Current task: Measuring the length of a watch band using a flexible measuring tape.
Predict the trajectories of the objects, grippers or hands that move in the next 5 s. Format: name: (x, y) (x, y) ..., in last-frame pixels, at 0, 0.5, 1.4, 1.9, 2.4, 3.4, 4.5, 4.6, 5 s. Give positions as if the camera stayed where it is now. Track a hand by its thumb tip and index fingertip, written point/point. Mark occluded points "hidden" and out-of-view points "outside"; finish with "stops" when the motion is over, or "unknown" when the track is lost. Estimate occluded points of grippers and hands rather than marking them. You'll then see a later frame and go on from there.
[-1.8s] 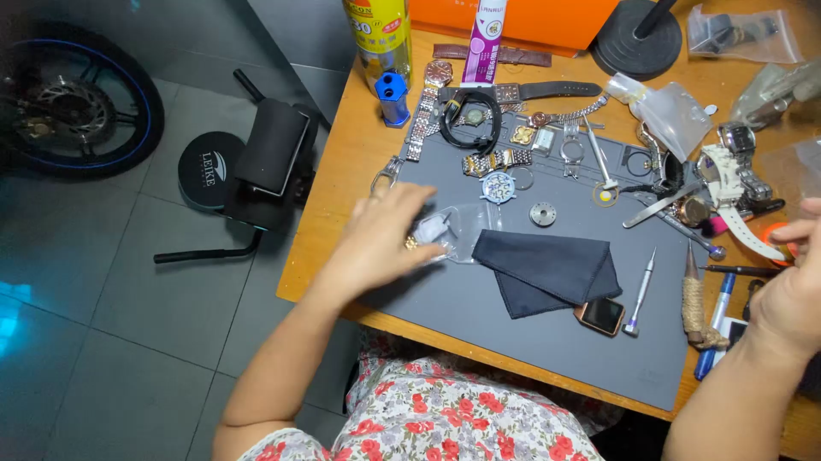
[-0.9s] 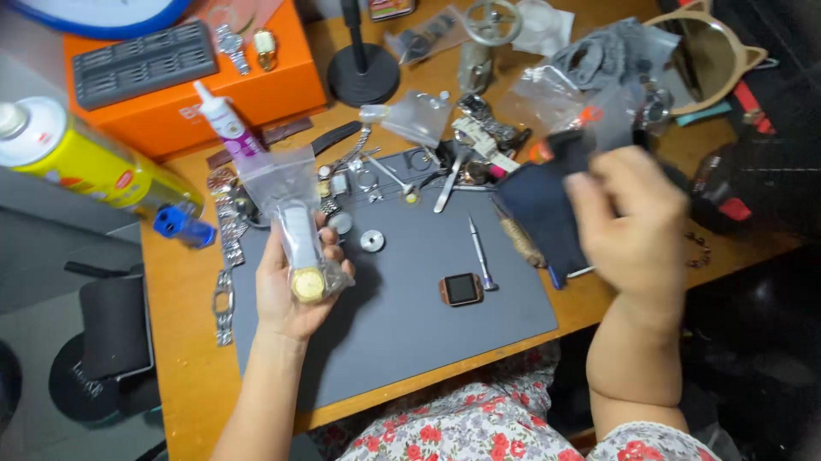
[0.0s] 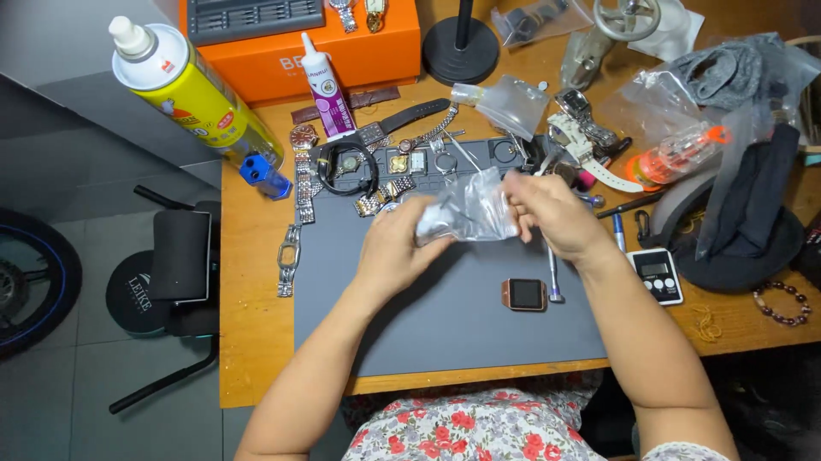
clear plastic zip bag: (468, 211) (473, 225) (446, 257) (447, 258) (453, 255) (463, 185) (503, 159) (498, 160) (465, 141)
gold wristwatch: (436, 223) (447, 234) (422, 259) (422, 261) (424, 260) (409, 182) (485, 184) (479, 186) (469, 163)
flat white lace: (443, 220) (453, 230) (463, 265) (464, 268) (460, 245) (452, 191) (525, 202) (521, 207) (507, 177)
left hand: (452, 243)/(440, 202) (468, 259)/(450, 197) (490, 284)/(481, 310) (495, 287)/(476, 311) (478, 274)/(485, 294) (403, 187)/(420, 127) (431, 80)/(467, 62) (430, 81)/(468, 67) (390, 82)/(427, 83)
right hand: (513, 172)/(494, 201) (510, 230)/(505, 241) (478, 302)/(506, 295) (485, 304)/(510, 297) (481, 277)/(511, 283) (510, 216)/(511, 174) (542, 221)/(520, 159) (537, 221)/(505, 182) (527, 179)/(495, 169)

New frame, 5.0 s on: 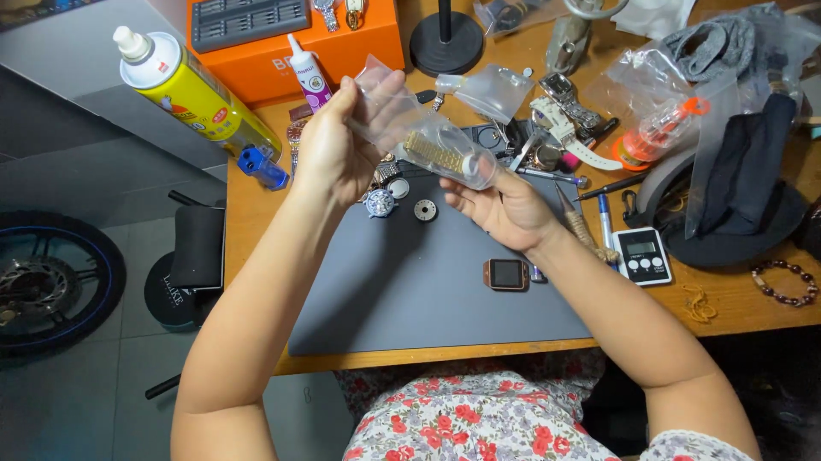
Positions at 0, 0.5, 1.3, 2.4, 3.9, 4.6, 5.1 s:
clear plastic zip bag: (421, 131) (384, 143) (372, 223) (764, 54) hidden (763, 52) (763, 52)
gold wristwatch: (439, 155) (453, 171) (456, 246) (457, 242) (413, 213) (372, 184) (422, 184)
flat white lace: (476, 166) (493, 194) (464, 218) (469, 210) (420, 206) hidden hidden
thin silver bangle watch: hidden (392, 154) hidden (434, 203) (434, 203) (457, 198) (489, 199)
left hand: (342, 80)/(379, 79) (329, 132)/(310, 98) (307, 216)/(305, 187) (282, 160)/(280, 151) (375, 238)/(367, 191) (323, 160)/(362, 131) (432, 206)/(434, 165)
right hand: (484, 164)/(457, 157) (484, 158)/(469, 161) (446, 186)/(446, 170) (790, 80)/outside (404, 198)/(389, 188) (466, 200)/(456, 182) (488, 170)/(475, 165)

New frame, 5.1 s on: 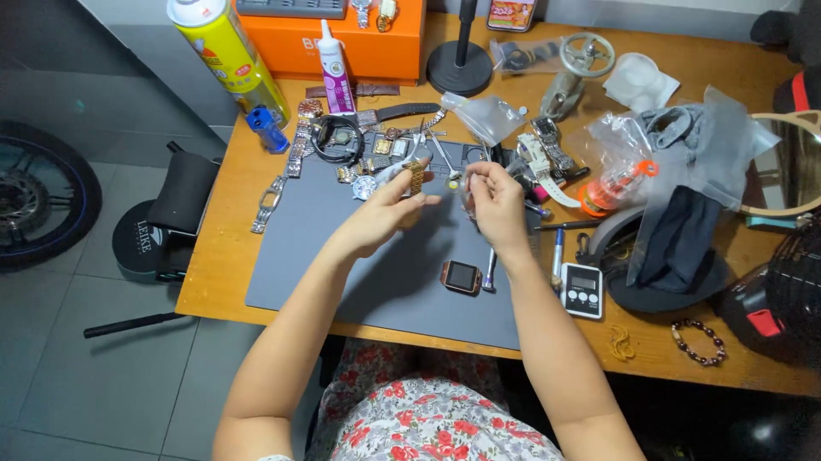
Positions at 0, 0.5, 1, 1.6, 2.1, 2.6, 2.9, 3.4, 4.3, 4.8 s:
gold wristwatch: (416, 177) (391, 158) (399, 168) (413, 179) (413, 182) (415, 176) (414, 175) (414, 181) (408, 179) (399, 189)
flat white lace: hidden (392, 144) (402, 156) (416, 169) (418, 173) (415, 161) (415, 162) (414, 167) (410, 167) (411, 174)
left hand: (419, 194)/(430, 160) (390, 171)/(410, 181) (395, 170)/(411, 169) (411, 181)/(408, 192) (405, 185)/(422, 171) (400, 185)/(414, 155) (408, 195)/(414, 149) (411, 188)/(408, 152) (400, 176)/(400, 135) (389, 164)/(411, 152)
right hand: (475, 179)/(465, 172) (468, 173)/(465, 161) (414, 158)/(407, 150) (425, 162)/(421, 156) (420, 167)/(416, 165) (423, 152)/(422, 149) (412, 162)/(415, 150) (420, 166)/(423, 149) (452, 149)/(446, 144) (418, 164)/(412, 156)

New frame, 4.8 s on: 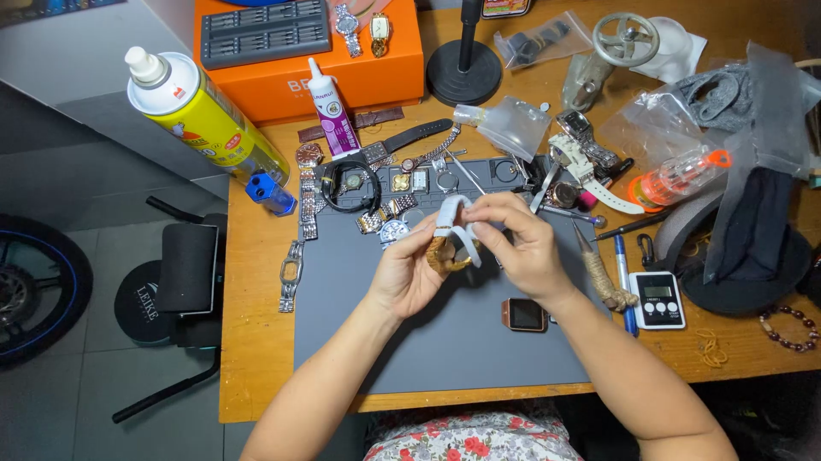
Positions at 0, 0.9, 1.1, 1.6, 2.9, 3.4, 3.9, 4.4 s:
gold wristwatch: (445, 243) (464, 230) (457, 208) (431, 227) (449, 223) (440, 236) (450, 233) (444, 221)
flat white lace: (454, 223) (467, 222) (457, 205) (429, 238) (448, 221) (440, 233) (450, 229) (458, 234)
left hand: (434, 226)/(454, 205) (454, 250)/(460, 206) (452, 249)/(449, 192) (415, 212)/(440, 207) (434, 221)/(454, 205) (428, 220)/(450, 216) (437, 231)/(465, 222) (445, 235)/(444, 201)
right hand: (472, 227)/(464, 220) (492, 240)/(495, 242) (483, 234)/(482, 227) (469, 300)/(460, 262) (464, 248)/(454, 247) (503, 217)/(491, 210) (457, 254)/(453, 223) (498, 244)/(487, 239)

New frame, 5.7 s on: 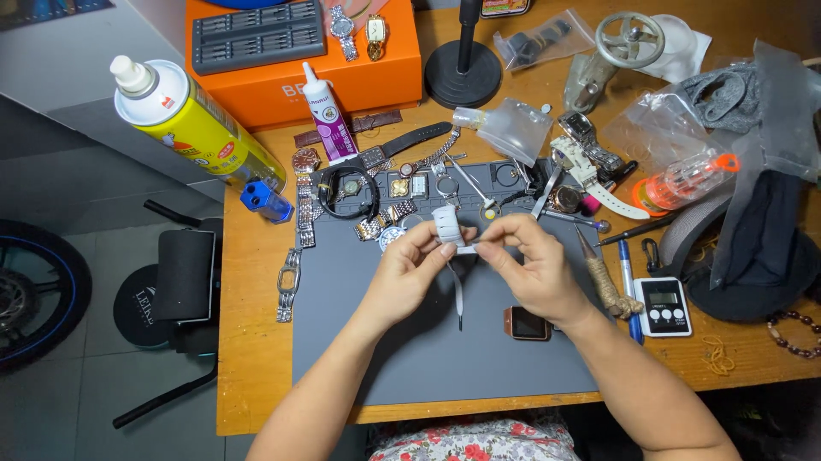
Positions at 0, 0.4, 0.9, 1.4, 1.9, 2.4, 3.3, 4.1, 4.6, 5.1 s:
gold wristwatch: (448, 233) (432, 220) (453, 234) (451, 243) (417, 216) (430, 225) (447, 237) (419, 216) (455, 237) (433, 222)
flat white lace: (453, 243) (429, 248) (444, 254) (454, 263) (430, 252) (426, 258) (453, 263) (412, 251) (450, 261) (440, 259)
left hand: (455, 244)/(464, 226) (419, 226)/(430, 205) (454, 248)/(463, 231) (438, 222)/(456, 228) (419, 217)/(416, 200) (431, 226)/(432, 208) (449, 238)/(457, 231) (406, 217)/(414, 204) (445, 234)/(460, 234) (425, 228)/(426, 225)
right hand: (481, 247)/(482, 240) (427, 364)/(411, 353) (477, 252)/(467, 231) (461, 259)/(457, 256) (439, 331)/(433, 329) (460, 275)/(460, 261) (470, 259)/(471, 260) (426, 364)/(428, 353) (455, 268)/(458, 258) (438, 347)/(440, 349)

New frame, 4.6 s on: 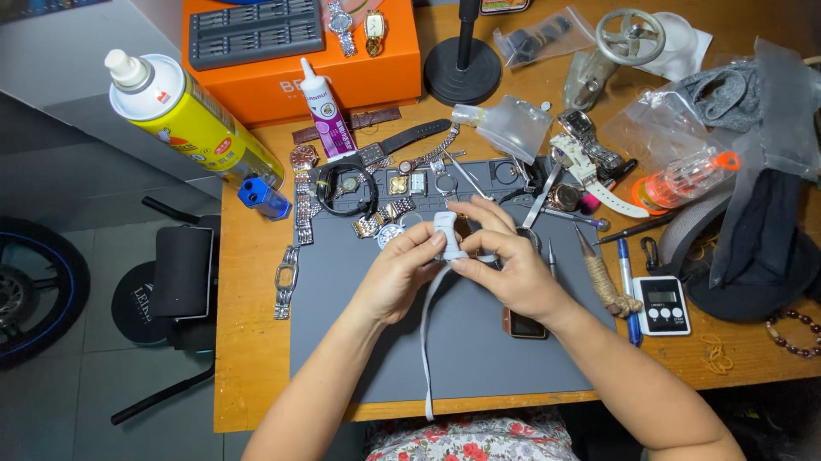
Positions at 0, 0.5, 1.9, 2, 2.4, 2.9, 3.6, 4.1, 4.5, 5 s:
gold wristwatch: (450, 236) (429, 220) (424, 209) (414, 207) (417, 199) (450, 238) (407, 197) (453, 235) (454, 226) (451, 234)
flat white lace: (445, 260) (435, 258) (424, 251) (412, 258) (408, 256) (442, 252) (397, 281) (396, 329) (397, 337) (426, 318)
left hand: (441, 233)/(456, 233) (420, 226)/(422, 224) (412, 217)/(410, 225) (403, 212)/(401, 219) (408, 214)/(412, 210) (453, 242)/(455, 229) (384, 208)/(388, 198) (448, 246)/(458, 236) (448, 248)/(453, 244) (443, 232)/(446, 237)
right hand: (450, 267)/(453, 257) (432, 346)/(435, 348) (423, 358)/(429, 356) (414, 391)/(422, 392) (420, 405)/(425, 371) (467, 247)/(448, 238) (435, 445)/(441, 434) (454, 255)/(450, 231) (466, 261)/(459, 214) (457, 251)/(452, 239)

